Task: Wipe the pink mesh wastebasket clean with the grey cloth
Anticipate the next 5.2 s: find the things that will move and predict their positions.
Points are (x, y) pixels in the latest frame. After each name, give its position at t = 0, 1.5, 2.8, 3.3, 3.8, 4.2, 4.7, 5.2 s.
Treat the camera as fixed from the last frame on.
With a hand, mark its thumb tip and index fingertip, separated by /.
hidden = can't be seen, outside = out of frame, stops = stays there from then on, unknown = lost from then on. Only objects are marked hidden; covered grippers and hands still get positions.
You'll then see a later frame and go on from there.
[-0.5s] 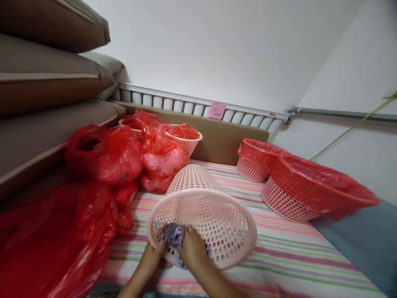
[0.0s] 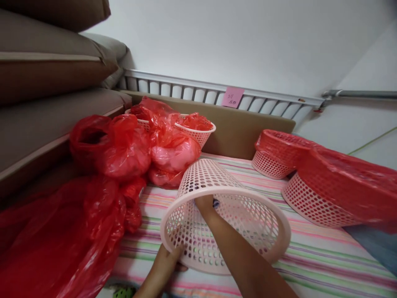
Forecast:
pink mesh wastebasket: (218, 215) (234, 228) (227, 232) (211, 225) (204, 222) (210, 229) (202, 224) (200, 223)
grey cloth: (211, 201) (233, 269) (215, 267) (208, 217) (204, 237) (200, 260) (197, 222) (210, 219)
left hand: (184, 240)/(178, 225) (211, 269)/(198, 242) (205, 259)/(198, 245) (192, 256)/(185, 246) (183, 249)/(175, 245) (189, 256)/(179, 240) (191, 263)/(179, 251) (189, 261)/(178, 252)
right hand: (196, 187)/(194, 183) (244, 268)/(231, 257) (225, 268)/(214, 259) (209, 208)/(205, 205) unknown

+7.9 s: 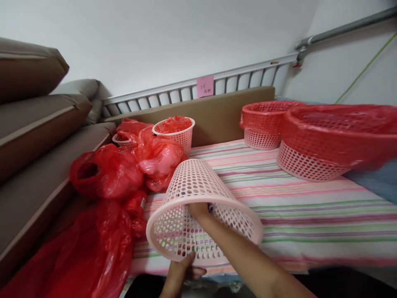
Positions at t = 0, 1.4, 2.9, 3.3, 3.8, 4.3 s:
pink mesh wastebasket: (201, 212) (203, 214) hidden hidden (193, 214) (194, 215)
grey cloth: (205, 206) (206, 207) (200, 211) (187, 254) (181, 232) (189, 203)
right hand: (187, 202)/(186, 195) (192, 196)/(190, 191) (184, 200)/(181, 194) (197, 254)/(189, 248) (188, 231)/(182, 224) (179, 198)/(178, 192)

